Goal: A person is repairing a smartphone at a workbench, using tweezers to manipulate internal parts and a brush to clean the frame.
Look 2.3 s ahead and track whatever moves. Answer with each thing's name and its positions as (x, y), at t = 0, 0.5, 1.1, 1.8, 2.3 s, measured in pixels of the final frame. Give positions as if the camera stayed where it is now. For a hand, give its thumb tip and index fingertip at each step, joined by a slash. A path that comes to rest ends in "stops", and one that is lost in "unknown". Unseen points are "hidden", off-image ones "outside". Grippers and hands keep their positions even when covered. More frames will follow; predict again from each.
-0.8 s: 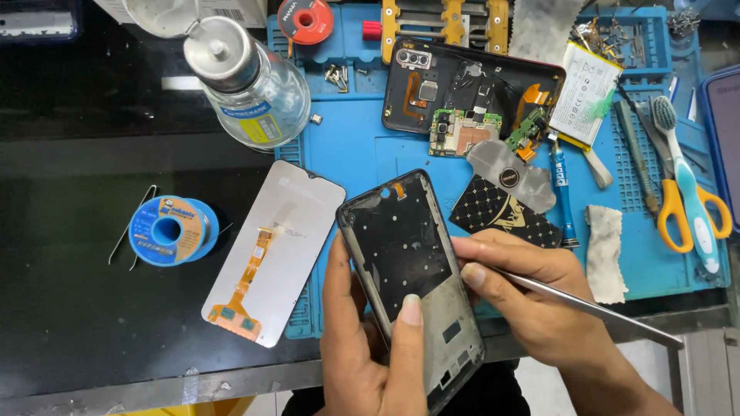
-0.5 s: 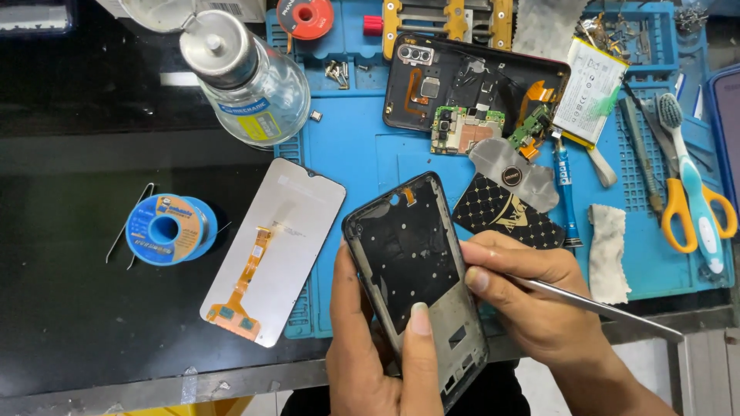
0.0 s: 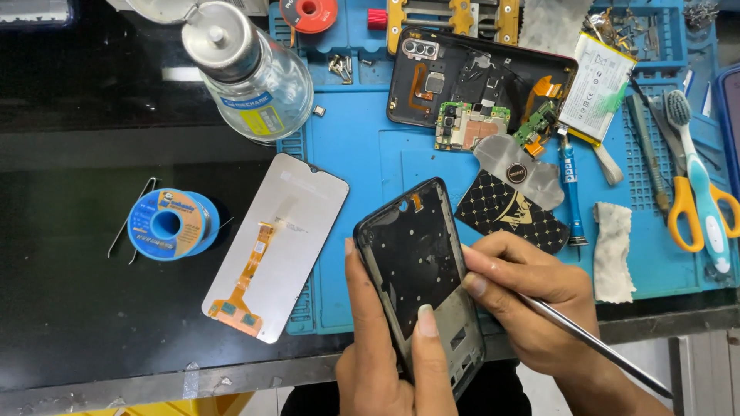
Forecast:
black smartphone frame: (421, 294) (421, 291) (417, 247) (424, 233) (445, 234)
slim metal scraping tool: (567, 325) (559, 337) (549, 268) (551, 276) (534, 289)
left hand: (419, 312)/(349, 243) (419, 311)/(353, 239) (423, 276)/(386, 187) (424, 271)/(406, 163) (448, 276)/(433, 157)
right hand: (468, 282)/(462, 246) (458, 282)/(451, 246) (467, 260)/(475, 251) (474, 258)/(472, 248) (467, 266)/(465, 259)

